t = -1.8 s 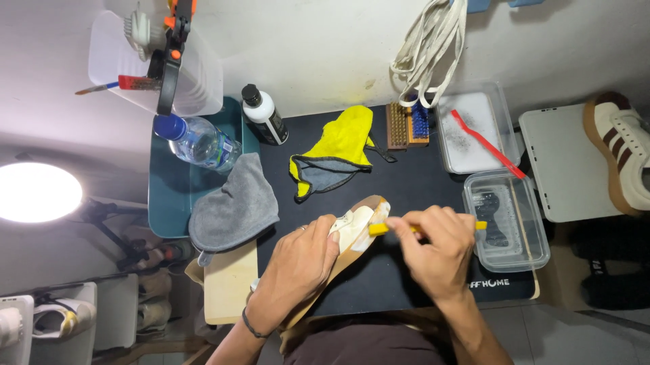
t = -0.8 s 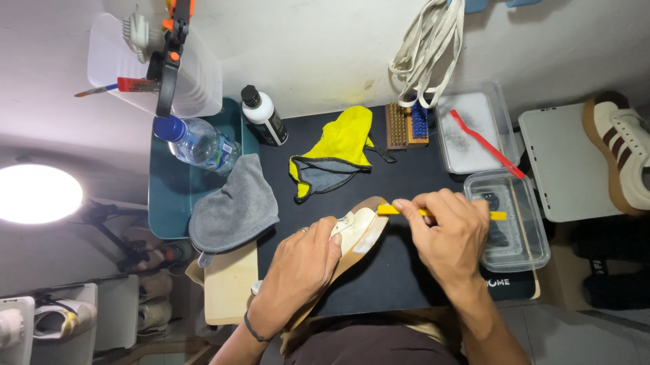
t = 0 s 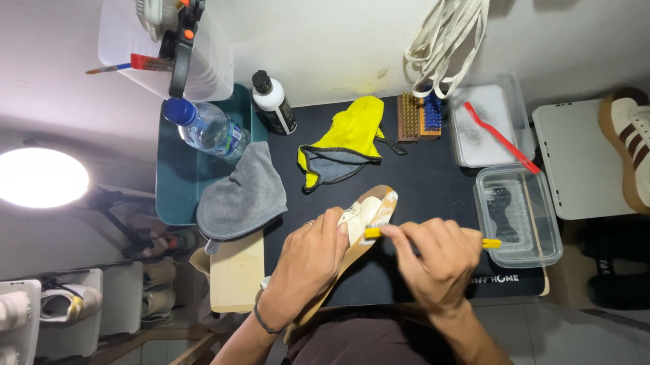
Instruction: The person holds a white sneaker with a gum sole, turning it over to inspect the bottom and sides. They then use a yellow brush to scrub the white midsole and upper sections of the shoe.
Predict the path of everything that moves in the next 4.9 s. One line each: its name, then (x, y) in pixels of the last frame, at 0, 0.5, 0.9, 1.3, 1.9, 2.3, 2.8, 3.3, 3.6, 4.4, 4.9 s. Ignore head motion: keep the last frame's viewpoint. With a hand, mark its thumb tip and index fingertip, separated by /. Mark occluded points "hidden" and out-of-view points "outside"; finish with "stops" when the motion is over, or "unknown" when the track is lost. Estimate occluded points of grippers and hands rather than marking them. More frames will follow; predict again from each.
yellow brush: (433, 238) (433, 238) (438, 209) (410, 217) (445, 173) (421, 188) (412, 193) (434, 201) (423, 204) (436, 174) (433, 185)
left hand: (343, 229)/(339, 226) (346, 234)/(342, 231) (347, 233)/(344, 227) (346, 233)/(344, 228) (346, 231)/(343, 230) (348, 232)/(344, 230) (348, 230)/(343, 231) (337, 223)/(335, 221) stops
right hand: (381, 223)/(403, 236) (379, 227)/(400, 238) (379, 220)/(402, 215) (363, 243)/(386, 231) (398, 188)/(417, 185) (382, 217)/(398, 207) (369, 226)/(396, 214) (384, 205)/(402, 210) (376, 210)/(397, 215) (391, 176)/(409, 184) (386, 189)/(404, 196)

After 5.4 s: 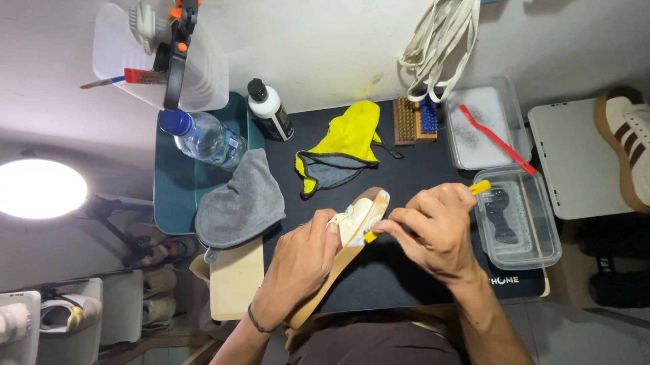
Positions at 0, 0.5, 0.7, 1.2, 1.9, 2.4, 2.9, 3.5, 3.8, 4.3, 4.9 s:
yellow brush: (428, 211) (431, 224) (429, 222) (429, 219) (413, 245) (419, 249) (417, 245) (426, 229) (428, 225) (415, 236) (442, 195)
left hand: (333, 229)/(332, 225) (333, 229)/(331, 223) (332, 229)/(331, 223) (335, 233)/(333, 226) (343, 239)/(343, 227) (349, 240)/(348, 235) (349, 241)/(347, 232) (349, 240)/(347, 233) (345, 239)/(344, 231) (334, 233)/(335, 227) (333, 232)/(334, 227)
right hand: (372, 224)/(395, 221) (374, 226)/(396, 229) (370, 230)/(393, 226) (373, 221)/(395, 224) (360, 250)/(384, 252) (364, 249)/(387, 255) (363, 254)/(388, 258) (374, 235)/(397, 239) (378, 228)/(400, 236) (364, 244)/(385, 246) (397, 190)/(414, 198)

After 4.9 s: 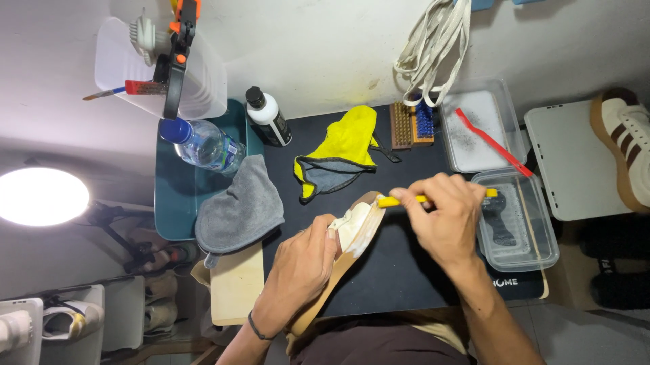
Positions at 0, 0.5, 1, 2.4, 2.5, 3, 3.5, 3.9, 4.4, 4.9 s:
yellow brush: (438, 197) (433, 183) (437, 204) (424, 200) (414, 208) (416, 207) (408, 237) (447, 229) (438, 237) (429, 218)
left hand: (331, 234)/(331, 230) (331, 235)/(333, 230) (333, 237)/(333, 230) (330, 233)/(331, 230) (330, 235)/(330, 229) (333, 238)/(333, 233) (339, 241)/(338, 234) (343, 242)/(342, 235) (336, 240)/(336, 230) (332, 237)/(334, 230)
right hand: (393, 192)/(410, 200) (391, 183)/(411, 192) (382, 202)/(405, 209) (386, 198)/(400, 208) (377, 213)/(394, 219) (373, 217)/(391, 219) (358, 246)/(380, 248) (396, 214)/(412, 227) (383, 229)/(406, 237) (385, 215)/(404, 225)

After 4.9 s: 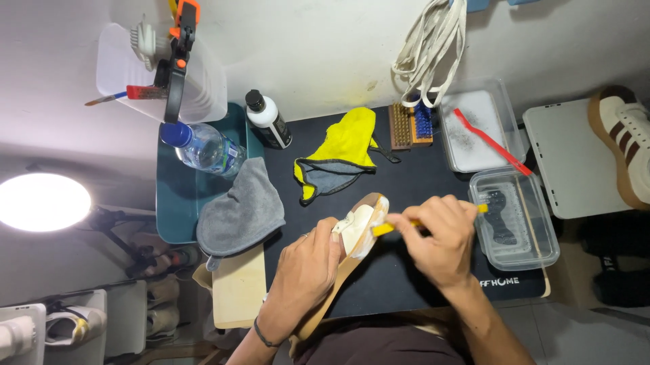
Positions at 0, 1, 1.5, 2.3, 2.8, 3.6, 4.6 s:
yellow brush: (430, 219) (415, 220) (445, 220) (440, 243) (443, 239) (419, 271) (412, 243)
left hand: (334, 239)/(335, 232) (337, 240)/(337, 232) (338, 239)/(337, 233) (346, 244)/(345, 238) (347, 245)/(347, 242) (341, 244)/(340, 240) (331, 236)/(331, 230)
right hand: (386, 217)/(404, 226) (368, 232)/(394, 231) (421, 220)/(413, 208) (404, 244)/(401, 230) (411, 237)/(406, 225) (389, 267)/(382, 256) (383, 248)/(378, 240)

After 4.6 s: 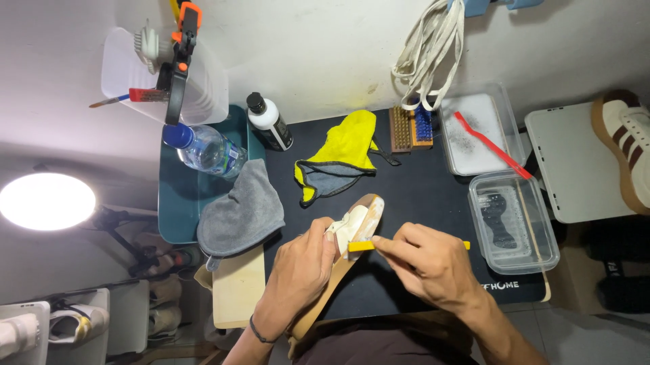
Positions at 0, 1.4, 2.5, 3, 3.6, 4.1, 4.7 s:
yellow brush: (409, 245) (411, 200) (408, 244) (407, 241) (438, 196) (441, 197) (416, 222)
left hand: (329, 237)/(330, 232) (344, 244)/(343, 238) (336, 240)/(336, 234) stops
right hand: (381, 250)/(376, 242) (414, 213)/(385, 217) (394, 252)/(368, 251) (401, 254)/(372, 249) (411, 199)/(402, 198) (418, 198)/(398, 198) (407, 232)/(378, 230)

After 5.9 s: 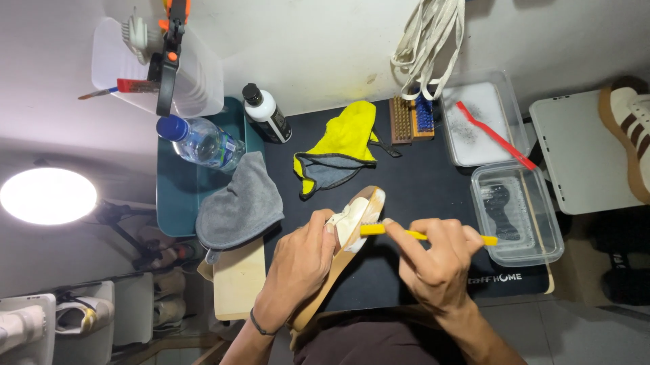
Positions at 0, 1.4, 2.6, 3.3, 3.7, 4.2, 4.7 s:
yellow brush: (429, 235) (418, 219) (423, 219) (438, 230) (420, 245) (416, 248) (416, 241)
left hand: (328, 230)/(330, 224) (336, 235)/(334, 227) (343, 238)/(341, 230) (341, 240)/(340, 233) (341, 240)/(340, 232) (338, 239)/(337, 229) (336, 235)/(336, 226)
right hand: (412, 234)/(387, 223) (392, 228)/(382, 222) (397, 227)/(387, 223) (403, 230)/(396, 221) (405, 250)/(382, 239) (398, 255)/(376, 245) (383, 248)/(391, 249)

